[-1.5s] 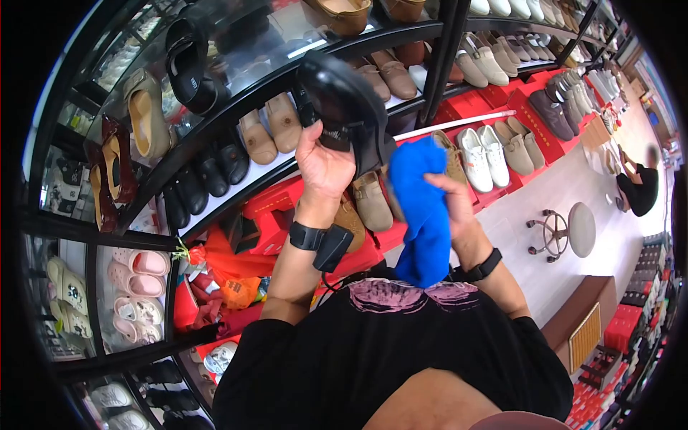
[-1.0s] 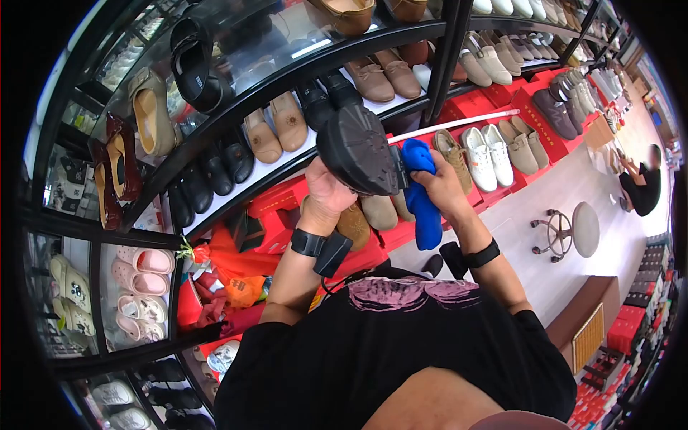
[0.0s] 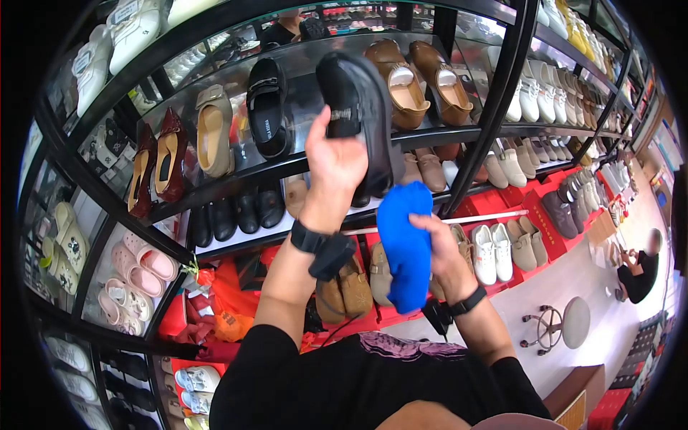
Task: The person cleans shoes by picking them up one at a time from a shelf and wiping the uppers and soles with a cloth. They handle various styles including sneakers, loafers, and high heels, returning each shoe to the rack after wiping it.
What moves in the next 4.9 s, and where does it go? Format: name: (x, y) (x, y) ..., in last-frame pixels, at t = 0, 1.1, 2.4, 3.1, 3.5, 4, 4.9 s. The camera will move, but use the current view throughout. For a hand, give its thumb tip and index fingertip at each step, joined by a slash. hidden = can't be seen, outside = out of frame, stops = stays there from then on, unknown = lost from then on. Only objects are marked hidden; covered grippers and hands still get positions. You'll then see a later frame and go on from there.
blue cloth: (406, 242) (372, 160) (315, 189) (452, 242) (439, 296) (470, 273) (477, 230)
black leather loafer: (358, 116) (336, 81) (339, 87) stops
black leather loafer: (268, 107) (268, 107) (250, 88) (423, 292) (443, 321) (407, 263) (438, 250)
left hand: (326, 108)/(348, 94) (349, 57)/(353, 57) (216, 109)/(238, 89) (424, 329)/(431, 314) (441, 341)/(438, 330) (447, 284)/(442, 281) (421, 255)/(435, 245)
right hand: (413, 216)/(397, 209) (381, 122)/(358, 123) (311, 154)/(298, 156) (448, 243)/(439, 216) (455, 298)/(439, 281) (478, 288)/(478, 259) (483, 240)/(488, 215)

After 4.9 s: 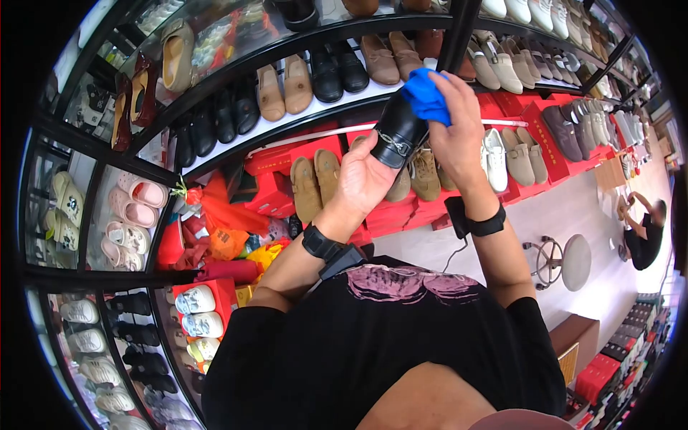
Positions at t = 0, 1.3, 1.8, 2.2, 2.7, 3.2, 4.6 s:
blue cloth: (427, 96) (433, 189) (425, 212) (462, 208) (317, 162) (251, 69) (190, 94)
black leather loafer: (400, 131) (355, 126) (390, 180) (367, 166) (236, 33) outside (208, 21)
beige loafer: (176, 56) (176, 56) (176, 56) (176, 56) (176, 56) (176, 56) (181, 36)
left hand: (369, 129)/(389, 121) (325, 138)/(341, 119) (363, 179)/(382, 154) (339, 171)/(363, 155) (218, 56)/(229, 35) (200, 4)/outside (153, 40)/(175, 33)
right hand: (439, 111)/(436, 76) (441, 158)/(428, 149) (414, 185)/(410, 156) (465, 183)/(446, 154) (318, 120)/(295, 128) (252, 28)/(236, 36) (178, 71)/(175, 77)

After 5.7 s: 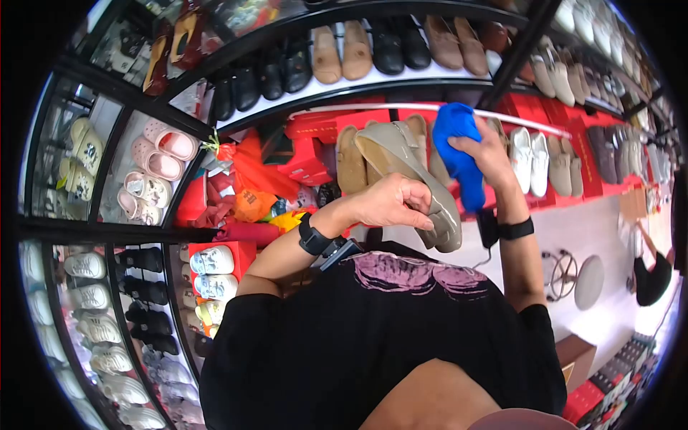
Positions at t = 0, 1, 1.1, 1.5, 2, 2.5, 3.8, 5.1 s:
blue cloth: (459, 153) (488, 158) (490, 151) (485, 157) (466, 176) (428, 203) (464, 206) (267, 41)
beige loafer: (409, 177) (418, 165) (422, 164) (455, 149) (431, 121) (419, 92) (436, 151) outside
left hand: (426, 229)/(424, 219) (464, 162)/(462, 166) (462, 145)/(467, 155) (434, 129)/(458, 144) (410, 103)/(416, 99) (375, 64)/(390, 60) (416, 146)/(428, 136) outside
right hand: (454, 141)/(450, 119) (499, 177)/(496, 142) (500, 169)/(496, 136) (493, 172)/(488, 146) (472, 173)/(468, 143) (432, 200)/(421, 179) (464, 187)/(455, 151) (268, 9)/(255, 14)

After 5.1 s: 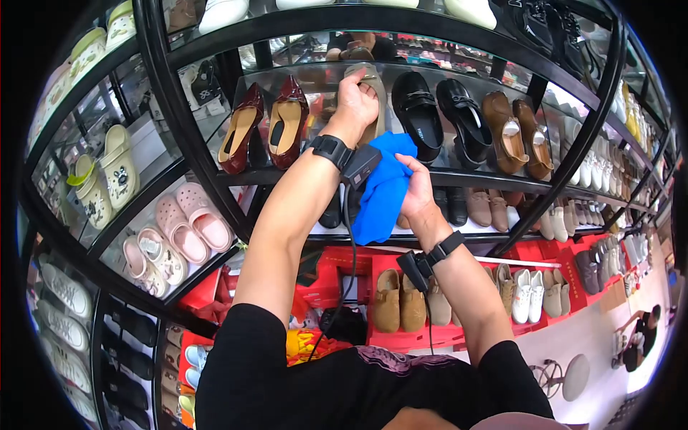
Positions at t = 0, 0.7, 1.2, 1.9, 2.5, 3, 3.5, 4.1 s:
blue cloth: (385, 187) (433, 308) (473, 341) (473, 346) (463, 352) (444, 354) (357, 253) (303, 174)
beige loafer: (367, 95) (378, 120) (384, 121) (353, 116) (351, 126) stops
burgundy patent high heel: (287, 123) (287, 123) (287, 123) (287, 123) (287, 123) (287, 123) (287, 123) (289, 100)
left hand: (364, 67)/(370, 68) (349, 165)/(342, 147) (388, 168)/(380, 129) (368, 159)/(353, 142) (410, 253)/(416, 217) (395, 288)/(393, 257) (293, 105)/(291, 107) (276, 84)/(285, 84)
right hand: (397, 156)/(379, 152) (441, 292)/(430, 282) (485, 329)/(475, 322) (483, 336)/(473, 330) (471, 339)/(461, 337) (448, 336)/(438, 334) (359, 223)/(343, 222) (303, 143)/(294, 144)

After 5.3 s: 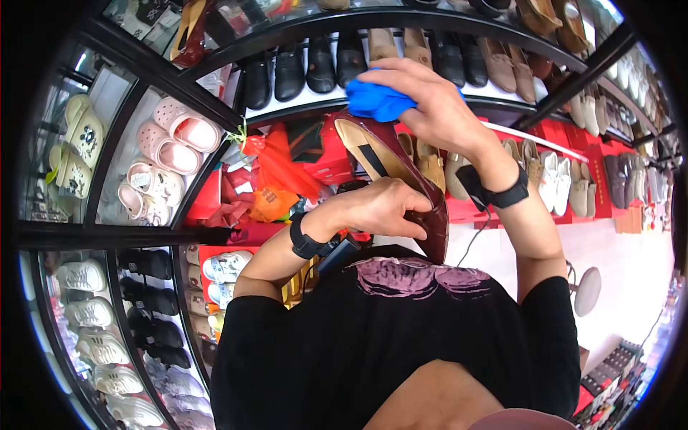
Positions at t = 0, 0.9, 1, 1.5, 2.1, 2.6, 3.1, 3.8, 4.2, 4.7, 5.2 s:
blue cloth: (378, 100) (425, 154) (406, 156) (406, 138) (390, 213) (384, 216) (409, 191) (361, 196) (377, 204) (311, 146) (280, 43)
burgundy patent high heel: (398, 177) (345, 174) (379, 150) (366, 138) (324, 105) (340, 117) (352, 174) (342, 138) (300, 96) (236, 22) outside
left hand: (423, 235)/(399, 212) (390, 147)/(402, 143) (376, 137)/(394, 136) (340, 134)/(362, 121) (272, 99)/(286, 80) (300, 113)/(317, 90) (313, 166)/(354, 144) (322, 141)/(339, 130) (248, 103)/(262, 77) (191, 6)/outside outside
right hand: (408, 104)/(372, 78) (426, 168)/(413, 139) (413, 172)/(401, 145) (418, 146)/(410, 109) (387, 203)/(380, 178) (389, 181)/(377, 176) (407, 173)/(403, 151) (376, 206)/(355, 187) (384, 181)/(366, 168) (312, 98)/(285, 104) outside/(260, 8)

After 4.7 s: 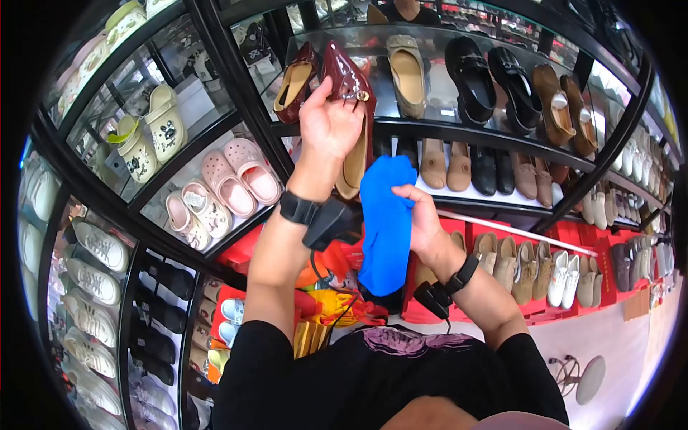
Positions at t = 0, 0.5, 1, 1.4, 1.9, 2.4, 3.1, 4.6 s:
blue cloth: (386, 224) (373, 136) (373, 146) (349, 166) (309, 145) (314, 179) (468, 213) (438, 254)
burgundy patent high heel: (350, 107) (352, 56) (357, 71) (352, 88) stops
burgundy patent high heel: (296, 84) (296, 84) (296, 84) (300, 77) (300, 67) (290, 54) (413, 260) (439, 224)
left hand: (327, 79)/(340, 67) (348, 26)/(352, 28) (353, 41)/(364, 47) (292, 53)/(300, 63) (282, 53)/(301, 57) (253, 67)/(281, 55) (439, 305)/(439, 298) (424, 228)/(440, 221)
right hand: (396, 188)/(373, 186) (383, 101)/(364, 101) (382, 114)/(363, 114) (352, 138)/(330, 137) (307, 114)/(294, 117) (316, 155)/(300, 154) (469, 213)/(464, 181) (443, 270)/(439, 245)

